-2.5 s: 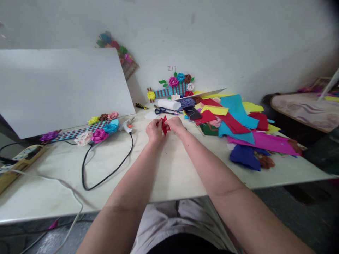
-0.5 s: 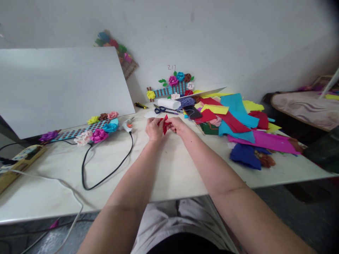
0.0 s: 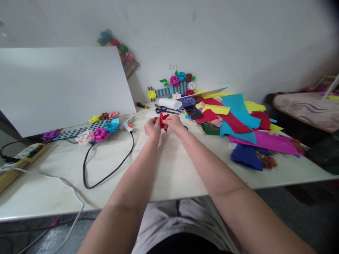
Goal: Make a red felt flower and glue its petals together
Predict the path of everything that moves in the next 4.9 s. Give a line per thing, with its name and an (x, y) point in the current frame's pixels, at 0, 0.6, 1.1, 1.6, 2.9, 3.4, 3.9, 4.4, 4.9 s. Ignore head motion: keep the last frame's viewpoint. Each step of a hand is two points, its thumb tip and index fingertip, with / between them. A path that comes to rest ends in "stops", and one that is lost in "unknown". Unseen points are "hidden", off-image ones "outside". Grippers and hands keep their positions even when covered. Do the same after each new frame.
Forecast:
left hand: (158, 118)/(159, 121) (160, 117)/(160, 121) (163, 118)/(163, 122) (162, 119)/(161, 122) (165, 121)/(164, 124) (165, 121)/(165, 125) stops
right hand: (163, 122)/(163, 126) (163, 120)/(163, 125) (165, 124)/(165, 124) (164, 125)/(165, 126) (167, 125)/(168, 125) stops

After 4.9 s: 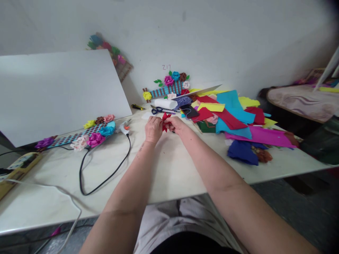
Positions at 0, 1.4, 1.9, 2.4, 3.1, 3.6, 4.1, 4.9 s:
red felt flower: (165, 123) (163, 124) (163, 125) (160, 127) (162, 128) (163, 129) (161, 124) (163, 126)
left hand: (161, 120)/(163, 124) (160, 121)/(160, 124) (160, 122)/(159, 124) (161, 122)/(157, 125) (162, 123)/(158, 125) (163, 124)/(159, 126) (158, 122)/(155, 124) (163, 126)/(160, 127)
right hand: (164, 122)/(165, 124) (163, 123)/(163, 125) (163, 125)/(164, 125) (162, 126)/(162, 127) (162, 128)/(164, 130) (163, 130)/(165, 131) unknown

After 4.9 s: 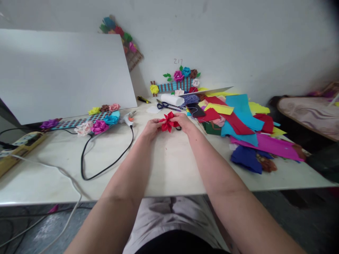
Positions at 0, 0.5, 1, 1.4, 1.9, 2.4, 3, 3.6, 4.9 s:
left hand: (168, 121)/(165, 122) (168, 125)/(165, 124) (169, 127)/(164, 125) (169, 128)/(164, 125) (168, 129)/(163, 126) (165, 128)/(163, 126) stops

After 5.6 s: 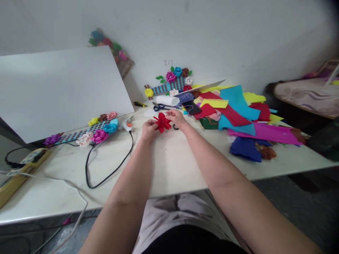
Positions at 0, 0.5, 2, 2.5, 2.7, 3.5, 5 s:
right hand: (166, 117)/(165, 114) (166, 117)/(165, 116) (164, 122)/(162, 122) (165, 122)/(163, 123) (166, 116)/(162, 119) (165, 122)/(162, 122) (167, 121)/(164, 120)

